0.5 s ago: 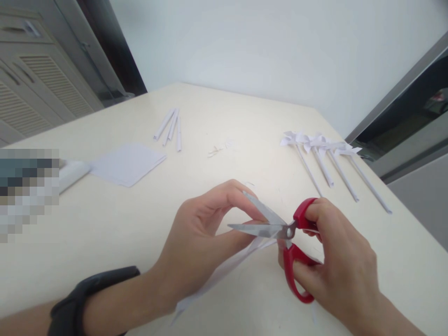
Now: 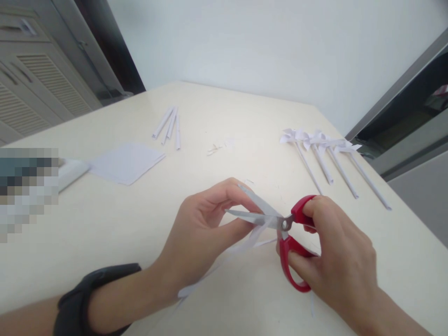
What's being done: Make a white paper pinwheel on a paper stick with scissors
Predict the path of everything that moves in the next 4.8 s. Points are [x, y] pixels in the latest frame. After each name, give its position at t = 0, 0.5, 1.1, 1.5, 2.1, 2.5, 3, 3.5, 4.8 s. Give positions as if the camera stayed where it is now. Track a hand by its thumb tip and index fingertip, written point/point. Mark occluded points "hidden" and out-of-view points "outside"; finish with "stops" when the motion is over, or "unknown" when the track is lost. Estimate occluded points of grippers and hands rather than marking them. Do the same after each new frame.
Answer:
red-handled scissors: [286, 224] [280, 193] [272, 210] [299, 227] stops
white paper square with diagonal cuts: [238, 248] [231, 260] [255, 256] [253, 230] [275, 224] [275, 214] [275, 216] [268, 202] [281, 289]
left hand: [265, 215]/[262, 218] [263, 209]/[260, 215] [264, 210]/[260, 207] [249, 191]/[246, 189] [259, 212]/[265, 200] [261, 215]/[271, 199] [264, 219]/[272, 204] [262, 212]/[274, 201] [289, 243]/[298, 253]
right hand: [290, 233]/[299, 226] [284, 207]/[288, 206] [285, 217]/[279, 209] [285, 216]/[284, 232] [296, 196]/[298, 209] [298, 192]/[298, 206] [298, 189]/[292, 191] unknown

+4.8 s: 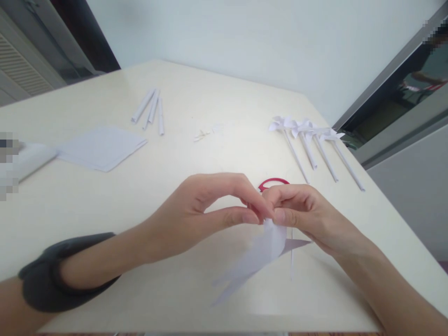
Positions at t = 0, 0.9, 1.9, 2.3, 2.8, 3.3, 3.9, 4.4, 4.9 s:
red-handled scissors: [265, 191] [260, 194] [275, 193] [273, 197] [273, 197] [273, 195] stops
white paper square with diagonal cuts: [260, 254] [255, 241] [254, 226] [249, 215] [247, 214] [244, 212] stops
left hand: [268, 214]/[277, 222] [252, 199]/[252, 203] [246, 200]/[248, 198] [245, 199]/[249, 196] [244, 199]/[248, 195] [240, 196]/[246, 193] [237, 193]/[247, 192] [245, 195]/[244, 195] [233, 196]/[241, 193]
right hand: [268, 217]/[267, 225] [279, 200]/[278, 198] [281, 209]/[284, 192] [286, 210]/[282, 200] [287, 205]/[283, 199] [287, 198]/[286, 201] [286, 197]/[289, 204] [290, 206]/[288, 201] [289, 198]/[288, 201]

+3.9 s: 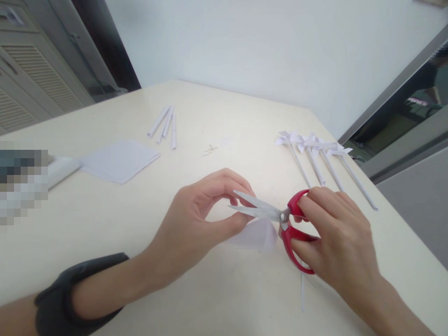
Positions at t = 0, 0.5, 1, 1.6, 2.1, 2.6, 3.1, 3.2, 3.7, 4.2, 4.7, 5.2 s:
red-handled scissors: [284, 217] [285, 216] [284, 215] [285, 213] [286, 214] [287, 215] [289, 217] [289, 216] [289, 217] [289, 216] [311, 217] [322, 226]
white paper square with diagonal cuts: [255, 235] [256, 233] [253, 231] [253, 235] [251, 233] [251, 236] [249, 236] [249, 235] [249, 235] [249, 234] [249, 249] [262, 266]
left hand: [247, 214]/[258, 215] [255, 217]/[255, 218] [243, 216]/[252, 215] [243, 212]/[255, 211] [242, 212]/[251, 210] [243, 212]/[254, 211] [247, 214]/[256, 214] [247, 215]/[256, 215] [246, 219]/[258, 215] [244, 215]/[254, 214] [256, 216]/[257, 222] [262, 227]/[268, 232]
right hand: [296, 218]/[299, 226] [300, 228]/[298, 222] [299, 219]/[298, 222] [297, 215]/[301, 218] [298, 215]/[301, 219] [301, 215]/[301, 220] [300, 219]/[301, 219] [300, 220]/[301, 220] [299, 220]/[302, 221] [302, 216]/[305, 219] [286, 221]/[290, 221] [283, 236]/[301, 240]

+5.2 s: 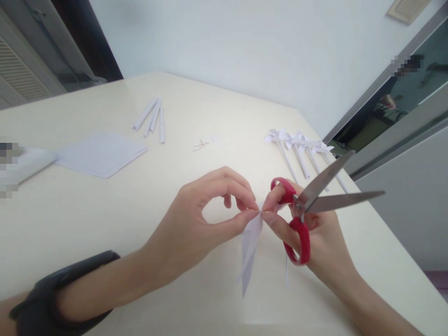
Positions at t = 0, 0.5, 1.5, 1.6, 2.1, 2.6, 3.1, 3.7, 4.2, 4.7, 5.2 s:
red-handled scissors: [301, 205] [303, 216] [296, 211] [291, 205] [268, 204] [268, 209] [269, 210] [270, 210] [269, 210] [269, 209] [286, 193]
white paper square with diagonal cuts: [251, 245] [258, 247] [239, 242] [235, 235] [238, 225] [242, 222] [238, 225] [236, 228] [235, 229] [236, 228] [240, 226]
left hand: [251, 211]/[256, 214] [257, 213]/[262, 217] [258, 210]/[262, 215] [254, 207]/[257, 212] [245, 203]/[252, 205] [248, 207]/[254, 205] [252, 208]/[253, 207] [248, 212]/[252, 208] [244, 214]/[251, 211] [245, 214]/[252, 211] [250, 206]/[252, 212]
right hand: [270, 219]/[285, 219] [276, 224]/[281, 221] [266, 218]/[289, 222] [266, 213]/[286, 216] [263, 218]/[273, 214] [276, 224]/[274, 214] [278, 225]/[276, 213] [277, 223]/[278, 214] [277, 221]/[277, 215] [278, 221]/[279, 216] [273, 201]/[285, 211]

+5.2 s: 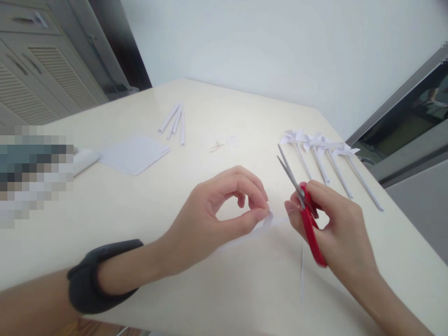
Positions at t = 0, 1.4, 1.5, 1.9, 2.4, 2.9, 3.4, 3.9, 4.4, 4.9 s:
red-handled scissors: [303, 200] [282, 202] stops
white paper square with diagonal cuts: [253, 231] [256, 260] [253, 249] [251, 251] [255, 250] [262, 257] [259, 250] [253, 224] [255, 232] [255, 246]
left hand: [265, 211]/[266, 217] [263, 207]/[259, 207] [260, 207]/[257, 205] [264, 211]/[266, 212] [267, 206]/[264, 218] [267, 210]/[267, 218] [272, 229]/[274, 231] [259, 208]/[260, 203] [269, 209]/[265, 202] [259, 222]/[263, 223]
right hand: [288, 207]/[302, 218] [290, 198]/[288, 199] [288, 196]/[284, 198] [273, 216]/[267, 209] [270, 215]/[267, 208] [276, 211]/[272, 213] [274, 206]/[273, 213] [278, 208]/[286, 216] [285, 209]/[286, 217] [285, 210]/[280, 220]

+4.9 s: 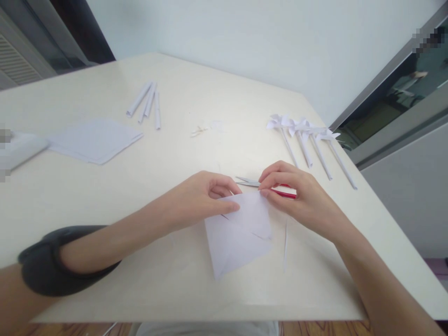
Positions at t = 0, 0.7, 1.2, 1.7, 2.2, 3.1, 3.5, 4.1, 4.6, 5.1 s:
white paper square with diagonal cuts: [238, 230] [236, 221] [239, 203] [243, 203] [242, 202] [235, 181] [232, 171] [244, 196] [245, 204] [241, 202]
left hand: [242, 206]/[246, 206] [241, 207]/[243, 213] [245, 196]/[245, 192] [236, 198]/[250, 187] [242, 193]/[249, 183] [229, 174]/[235, 161] [222, 165]/[231, 154] [239, 188]/[245, 177] [247, 197]/[245, 187] [248, 191]/[246, 196]
right hand: [268, 192]/[263, 202] [263, 184]/[262, 197] [266, 188]/[273, 198] [269, 177]/[270, 184] [275, 174]/[270, 185] [268, 182]/[275, 206] [267, 193]/[274, 209] [266, 188]/[257, 184] [266, 186]/[269, 193] [271, 180]/[272, 184]

